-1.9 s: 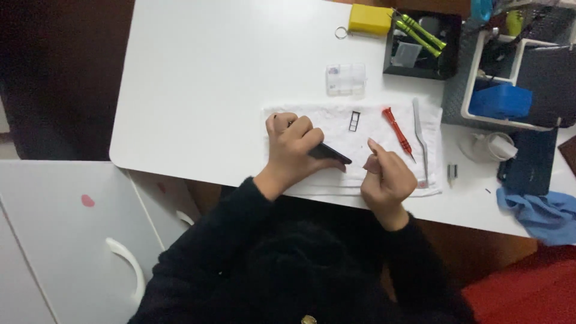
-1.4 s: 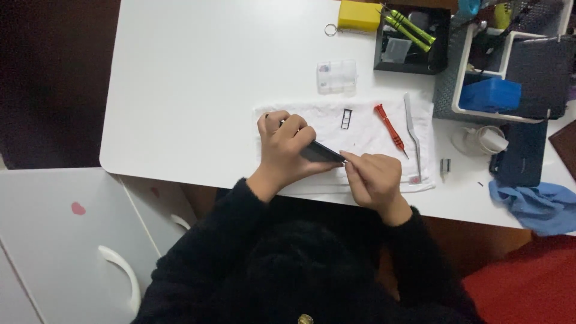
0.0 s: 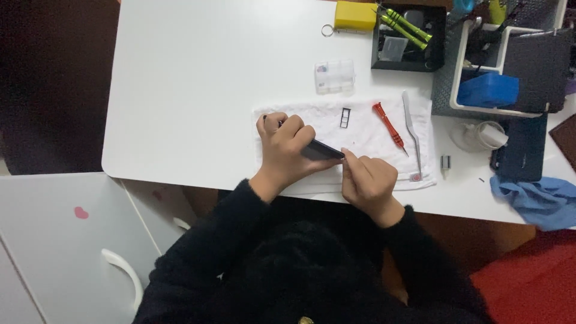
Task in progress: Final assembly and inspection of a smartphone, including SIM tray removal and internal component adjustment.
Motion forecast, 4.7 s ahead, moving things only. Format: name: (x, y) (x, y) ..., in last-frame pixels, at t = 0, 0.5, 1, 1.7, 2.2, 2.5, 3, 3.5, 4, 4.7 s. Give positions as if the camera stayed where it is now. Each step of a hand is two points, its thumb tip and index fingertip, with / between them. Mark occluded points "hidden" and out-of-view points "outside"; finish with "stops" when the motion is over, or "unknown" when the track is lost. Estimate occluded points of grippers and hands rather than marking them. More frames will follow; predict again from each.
black smartphone body: (311, 147) (311, 145) (312, 145) (314, 145) (318, 153) (326, 154) (313, 144) (315, 149) (317, 147) (310, 151)
black phone back cover: (315, 146) (315, 143) (314, 142) (317, 141) (321, 152) (328, 153) (314, 143) (317, 149) (323, 147) (315, 151)
flat metal pry tool: hidden (343, 154) (341, 156) (338, 151) (350, 149) (358, 148) (376, 145) stops
left hand: (341, 160)/(306, 146) (341, 156)/(306, 145) (343, 156)/(308, 144) (339, 156)/(308, 142) (341, 175)/(319, 153) (335, 158)/(320, 149) (318, 147)/(318, 143) (309, 143)/(322, 116) (335, 161)/(310, 103) (311, 156)/(307, 118)
right hand: (347, 158)/(342, 151) (345, 155)/(339, 147) (346, 156)/(340, 142) (348, 149)/(334, 142) (357, 136)/(338, 146) (368, 126)/(359, 110) (345, 158)/(335, 143) (321, 161)/(322, 131) (331, 171)/(322, 119) (317, 176)/(305, 130)

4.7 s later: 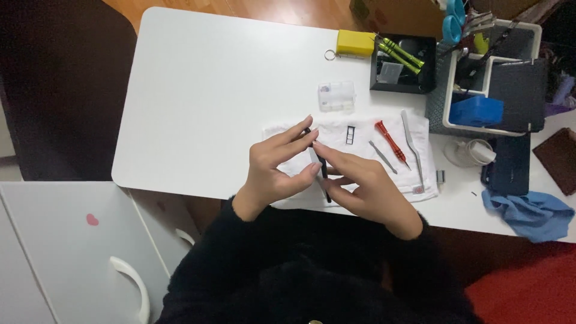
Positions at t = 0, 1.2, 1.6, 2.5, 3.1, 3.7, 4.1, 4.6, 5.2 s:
left hand: (320, 166)/(317, 131) (321, 184)/(309, 133) (316, 182)/(308, 135) (316, 178)/(313, 136) (315, 177)/(313, 132) (316, 175)/(313, 125) (323, 171)/(317, 129) (318, 166)/(321, 141) (321, 162)/(322, 145)
right hand: (324, 186)/(314, 143) (326, 179)/(328, 161) (317, 179)/(323, 166) (321, 172)/(324, 156) (318, 173)/(319, 153) (318, 171)/(324, 152) (316, 175)/(324, 154) (326, 171)/(331, 153) (321, 165)/(333, 153)

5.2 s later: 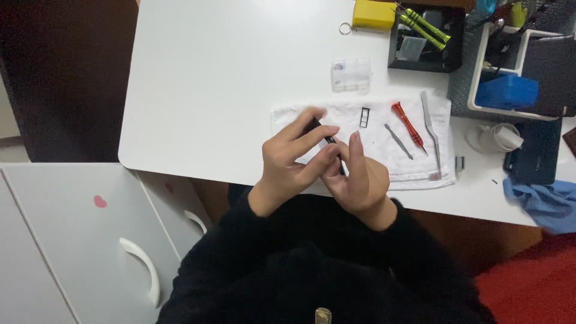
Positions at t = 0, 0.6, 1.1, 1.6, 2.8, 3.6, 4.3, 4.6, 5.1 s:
black smartphone body: (329, 142) (325, 135) (324, 134) (321, 134) (312, 134) (307, 132) stops
black phone back cover: (331, 142) (327, 135) (325, 134) (323, 134) (314, 134) (309, 132) stops
left hand: (335, 146)/(336, 127) (329, 137)/(326, 110) (335, 147)/(322, 108) (332, 143)/(313, 99) (312, 129)/(291, 86) (300, 120)/(279, 84) stops
right hand: (334, 149)/(349, 136) (340, 163)/(333, 141) (341, 164)/(334, 141) (344, 177)/(335, 145) (341, 176)/(324, 142) (343, 165)/(328, 143) (337, 162)/(329, 144) (334, 164)/(327, 144) (331, 160)/(323, 144)

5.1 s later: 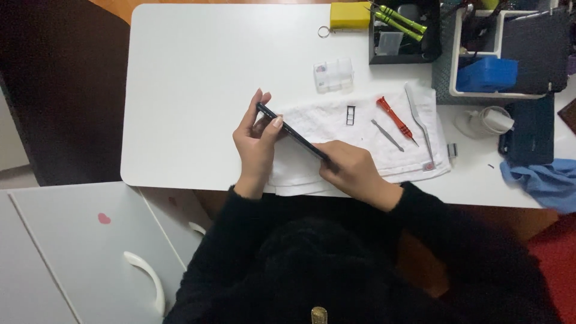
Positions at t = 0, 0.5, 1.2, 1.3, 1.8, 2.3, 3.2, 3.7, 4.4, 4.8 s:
black smartphone body: (293, 134) (290, 133) (289, 126) (287, 126) (283, 128) (301, 145) (288, 153) (293, 149) (290, 141) (292, 144)
black phone back cover: (295, 134) (292, 133) (291, 126) (289, 126) (287, 127) (303, 145) (292, 152) (297, 149) stops
left hand: (282, 121)/(259, 91) (277, 119)/(255, 90) (306, 148)/(257, 91) (305, 146)/(257, 93) (298, 150)/(255, 101) (323, 171)/(274, 100) (297, 162)/(285, 130) (300, 154)/(286, 123) (266, 128)/(278, 108) (265, 127)/(281, 108)
right hand: (320, 160)/(311, 145) (323, 159)/(309, 141) (323, 161)/(311, 142) (323, 161)/(310, 143) (318, 163)/(304, 147) (325, 165)/(314, 129) (305, 159)/(294, 148) (300, 159)/(297, 138) (288, 157)/(296, 118) (287, 157)/(298, 120)

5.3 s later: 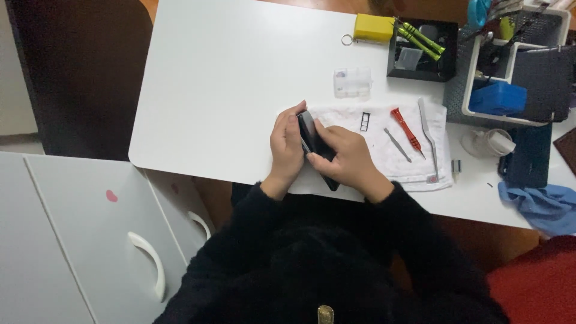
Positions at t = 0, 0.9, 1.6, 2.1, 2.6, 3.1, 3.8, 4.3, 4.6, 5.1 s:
black smartphone body: (311, 145) (314, 148) (309, 146) (325, 139) (325, 146) (331, 147) (334, 146) (334, 146) (334, 146) (342, 134)
black phone back cover: (319, 148) (336, 150) (361, 123) (300, 66) (293, 67) stops
black SIM tray: (364, 121) (364, 121) (364, 121) (364, 121) (364, 121) (366, 119) (354, 95) (299, 66) (304, 62) (304, 62)
red screwdriver: (406, 131) (406, 131) (406, 131) (406, 131) (406, 131) hidden hidden (412, 125) (401, 116) (402, 95)
left hand: (290, 118)/(306, 105) (286, 113)/(301, 97) (288, 107)/(300, 118) (298, 118)/(297, 109) (312, 170)/(297, 128) (319, 169)/(305, 131) (337, 104)/(345, 98) (293, 68)/(292, 64) (334, 114)/(332, 96) (353, 150)/(353, 113)
right hand: (308, 154)/(314, 124) (336, 155)/(331, 127) (380, 111)/(377, 101) (309, 47)/(299, 39) (346, 73)/(342, 66) (368, 120)/(364, 104) (363, 97)/(360, 91) (398, 115)/(406, 110) (396, 121)/(404, 121) (396, 93)/(406, 81)

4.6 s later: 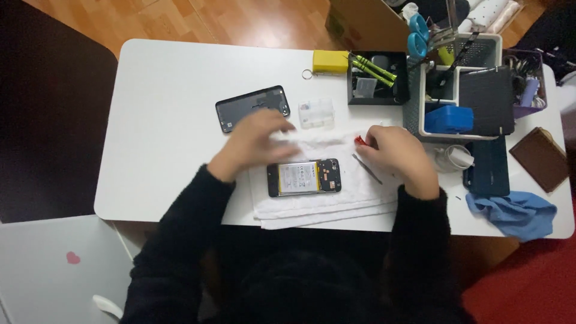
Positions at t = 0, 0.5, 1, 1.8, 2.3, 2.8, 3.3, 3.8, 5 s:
black smartphone body: (304, 177) (311, 165) (316, 161) (313, 166) stops
red screwdriver: (364, 144) (361, 124) (356, 122) (348, 128) (339, 127) (330, 127) (321, 127) hidden hidden
left hand: (299, 149)/(294, 132) (322, 181)/(318, 145) (329, 176)/(324, 142) (338, 137)/(336, 133) (334, 140)/(337, 134) (328, 142)/(332, 136) (331, 143)/(328, 138) (333, 145)/(334, 133) (334, 145)/(340, 139)
right hand: (360, 149)/(368, 148) (355, 123)/(364, 110) (347, 126)/(355, 121) (323, 132)/(346, 136) (335, 128)/(344, 124) (330, 133)/(341, 135) (331, 136)/(337, 134) (336, 125)/(347, 124) (337, 133)/(333, 129)

